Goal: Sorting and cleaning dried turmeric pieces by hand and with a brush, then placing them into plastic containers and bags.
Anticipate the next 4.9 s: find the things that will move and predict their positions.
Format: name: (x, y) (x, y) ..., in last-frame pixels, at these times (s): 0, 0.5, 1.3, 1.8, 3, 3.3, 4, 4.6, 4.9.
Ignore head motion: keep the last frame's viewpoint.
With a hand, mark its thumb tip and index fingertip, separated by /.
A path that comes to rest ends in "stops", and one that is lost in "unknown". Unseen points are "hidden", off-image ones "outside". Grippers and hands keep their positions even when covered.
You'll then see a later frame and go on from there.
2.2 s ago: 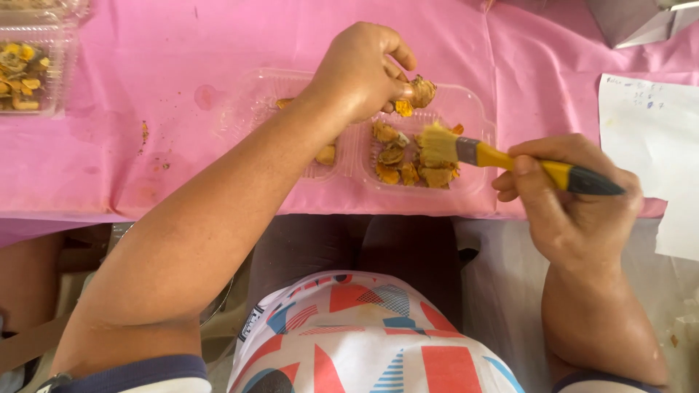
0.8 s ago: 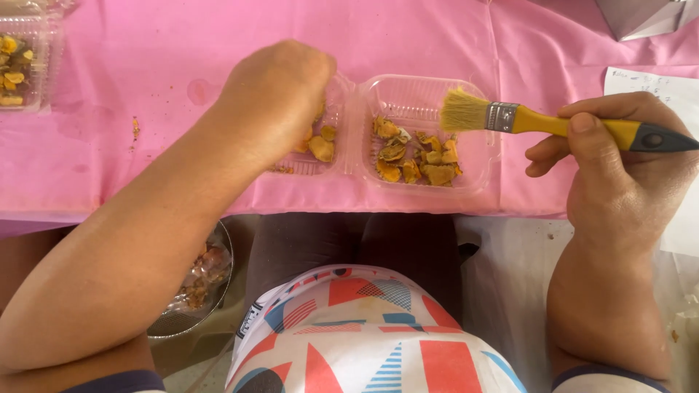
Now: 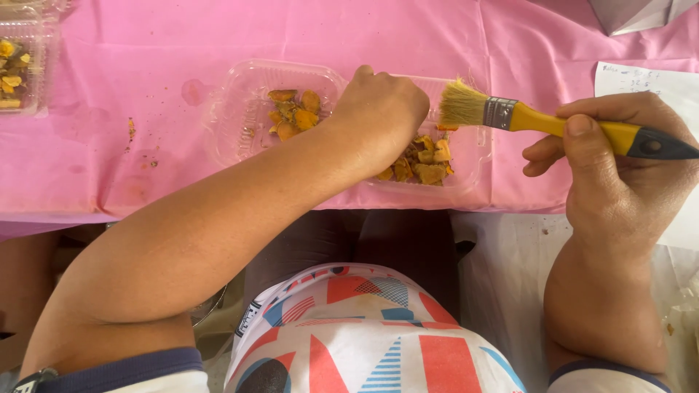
yellow paintbrush with black handle tip: (565, 127) (517, 147) (580, 116) (564, 126) (523, 146) (518, 139) (580, 115) (596, 100) (606, 97)
left hand: (370, 123)/(392, 140) (382, 113)/(415, 57) (384, 109)/(450, 57) (286, 98)/(308, 102) (394, 98)/(424, 94) (390, 94)/(394, 30) (344, 89)/(347, 92) (422, 156)/(441, 166) (435, 123)/(455, 141)
right hand: (576, 113)/(566, 117) (529, 140)/(523, 136) (619, 105)/(600, 119) (584, 113)/(569, 118) (543, 152)/(541, 137) (545, 153)/(539, 132) (623, 112)/(592, 102) (651, 145)/(595, 149) (666, 164)/(608, 137)

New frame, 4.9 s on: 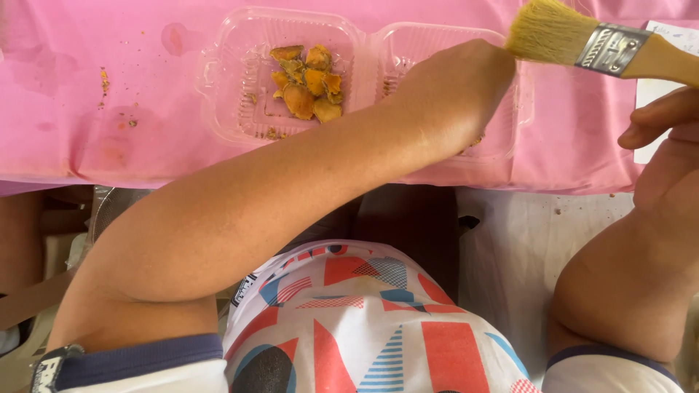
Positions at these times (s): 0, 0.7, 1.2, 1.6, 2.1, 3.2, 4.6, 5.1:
yellow paintbrush with black handle tip: (668, 63) (583, 136) (634, 102) (684, 85) (675, 80) (691, 94) (653, 115) (633, 88)
pale yellow turmeric slice: hidden (451, 45) (456, 75) hidden hidden hidden hidden hidden
curled yellow turmeric slice: hidden hidden hidden hidden hidden hidden (463, 46) (462, 74)
left hand: (472, 88)/(490, 110) (444, 55)/(440, 61) (442, 75)/(462, 68) (436, 68)/(454, 87) (319, 66)/(327, 69) (405, 84)/(434, 77) (467, 59)/(458, 52) (453, 83)/(464, 69)
right hand: outside/(658, 111) (593, 126)/(580, 118) (658, 83)/(635, 91) outside outside/(695, 71) outside (679, 105)/(658, 103) (698, 77)/(660, 75)

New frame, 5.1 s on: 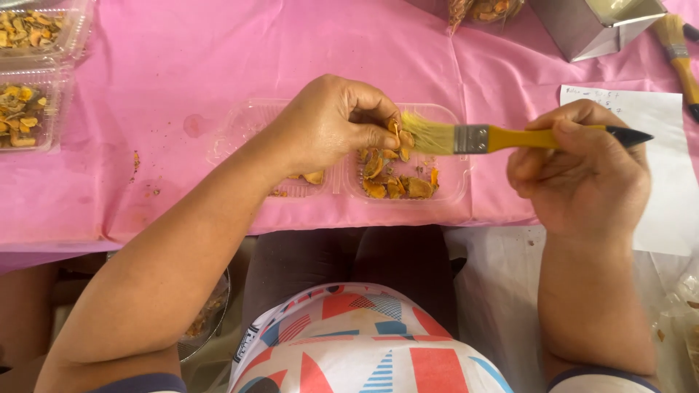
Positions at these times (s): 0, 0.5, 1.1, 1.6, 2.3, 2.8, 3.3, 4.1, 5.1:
yellow paintbrush with black handle tip: (524, 139) (567, 136) (565, 141) (549, 152) (543, 119) (571, 123) (588, 124) (532, 140) (531, 139)
broad tan turmeric slice: (419, 188) (419, 188) (421, 159) (422, 135) (414, 122) hidden hidden hidden hidden
small yellow turmeric piece: hidden hidden hidden hidden hidden hidden hidden (408, 115) (348, 100)
left hand: (396, 144)/(403, 134) (272, 133)/(275, 136) (406, 173)/(412, 176) (415, 135)/(420, 138) (404, 131)/(412, 123) (246, 148)/(270, 150) (366, 146)/(379, 164) (406, 128)/(409, 137) (347, 110)/(352, 120)
right hand: (562, 129)/(539, 129) (594, 130)/(578, 133) (596, 134)/(580, 133) (573, 146)/(562, 144) (582, 110)/(577, 119) (608, 119)/(593, 124) (627, 123)/(596, 122) (547, 131)/(537, 129) (538, 128)/(535, 130)

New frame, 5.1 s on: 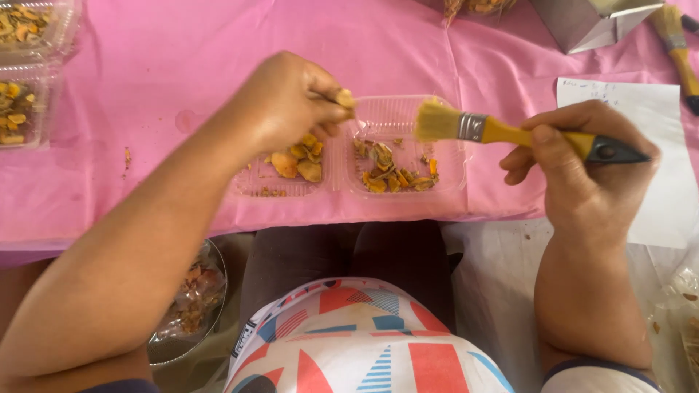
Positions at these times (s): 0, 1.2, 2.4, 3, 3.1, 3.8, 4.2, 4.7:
yellow paintbrush with black handle tip: (529, 138) (535, 145) (473, 193) (504, 166) (505, 168) (517, 163) (501, 168) (498, 155)
long orange turmeric slice: hidden (402, 135) (417, 81) (304, 132) (286, 138) stops
left hand: (343, 109)/(349, 119) (403, 138)/(389, 151) (410, 91)/(409, 95) (309, 130)/(298, 137) (273, 136)/(265, 153) (394, 162)/(397, 168) (387, 127)/(384, 139) (388, 122)/(402, 112)
right hand: (536, 126)/(533, 129) (545, 130)/(538, 132) (482, 198)/(483, 189) (514, 162)/(511, 161) (513, 163)/(509, 160) (531, 161)/(528, 157) (515, 167)/(516, 160) (516, 157)/(514, 151)

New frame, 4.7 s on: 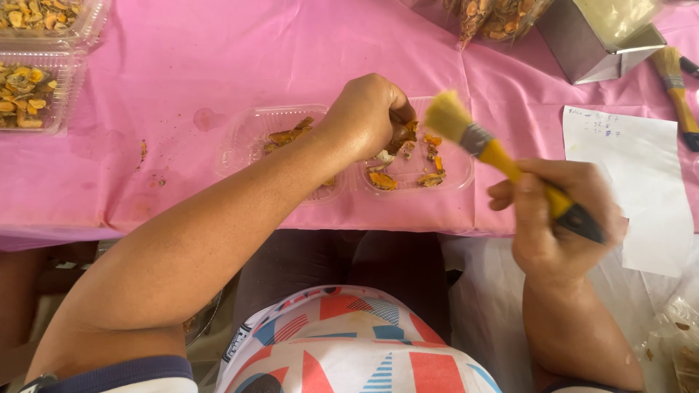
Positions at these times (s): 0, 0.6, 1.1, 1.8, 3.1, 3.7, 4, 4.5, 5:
yellow paintbrush with black handle tip: (511, 170) (533, 162) (492, 180) (530, 174) (471, 187) (528, 172) (519, 174) (519, 176) (539, 175)
ragged orange turmeric piece: (408, 131) (413, 126) (415, 100) (323, 110) hidden hidden hidden hidden hidden
small dark turmeric scrap: hidden hidden hidden hidden (407, 127) (346, 133) hidden hidden hidden
oval orange turmeric slice: (382, 180) (382, 180) (382, 180) (382, 180) (382, 180) (382, 180) (382, 180) (395, 155) (406, 136)
left hand: (401, 133)/(415, 125) (416, 135)/(416, 129) (414, 114)/(422, 100) (328, 107)/(329, 117) (402, 126)/(403, 139) (336, 123)/(335, 141) (273, 133)/(303, 135) (390, 156)/(395, 182) (387, 123)/(407, 124)
right hand: (529, 174)/(526, 168) (549, 156)/(536, 152) (505, 187)/(503, 178) (542, 167)/(535, 169) (477, 192)/(473, 193) (533, 168)/(531, 167) (523, 170)/(522, 169) (524, 172)/(522, 168) (555, 178)/(550, 168)

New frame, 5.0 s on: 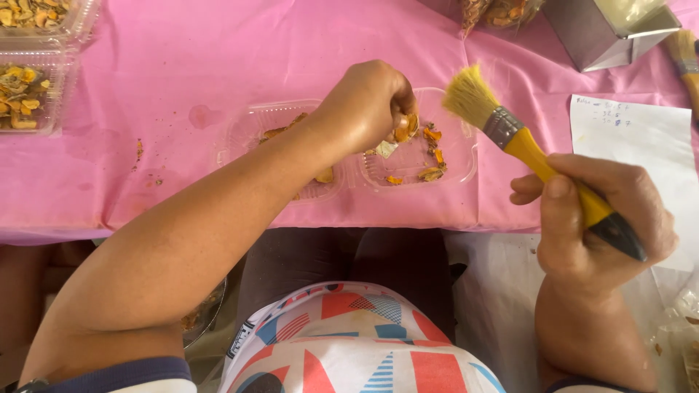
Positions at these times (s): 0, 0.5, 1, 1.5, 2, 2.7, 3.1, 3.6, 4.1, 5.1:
yellow paintbrush with black handle tip: (544, 167) (550, 156) (519, 173) (552, 158) (578, 153) (572, 153) (570, 150) (570, 151) (567, 152) (561, 168)
oval orange turmeric slice: (405, 128) (414, 127) (418, 98) hidden hidden hidden hidden hidden hidden hidden
left hand: (386, 115)/(408, 115) (418, 126)/(423, 122) (418, 96)/(427, 88) (249, 134)/(263, 145) (408, 141)/(417, 134) (420, 157)/(437, 145) (427, 165)/(441, 165) (419, 178)/(444, 188) (430, 195)/(446, 192) (413, 154)/(410, 147)
right hand: (562, 170)/(555, 159) (564, 149)/(556, 147) (536, 167)/(520, 162) (563, 145)/(554, 149) (600, 151)/(588, 147) (590, 148)/(579, 146) (587, 142)/(580, 144) (586, 143)/(579, 144) (584, 144)/(580, 142) (582, 160)/(565, 159)

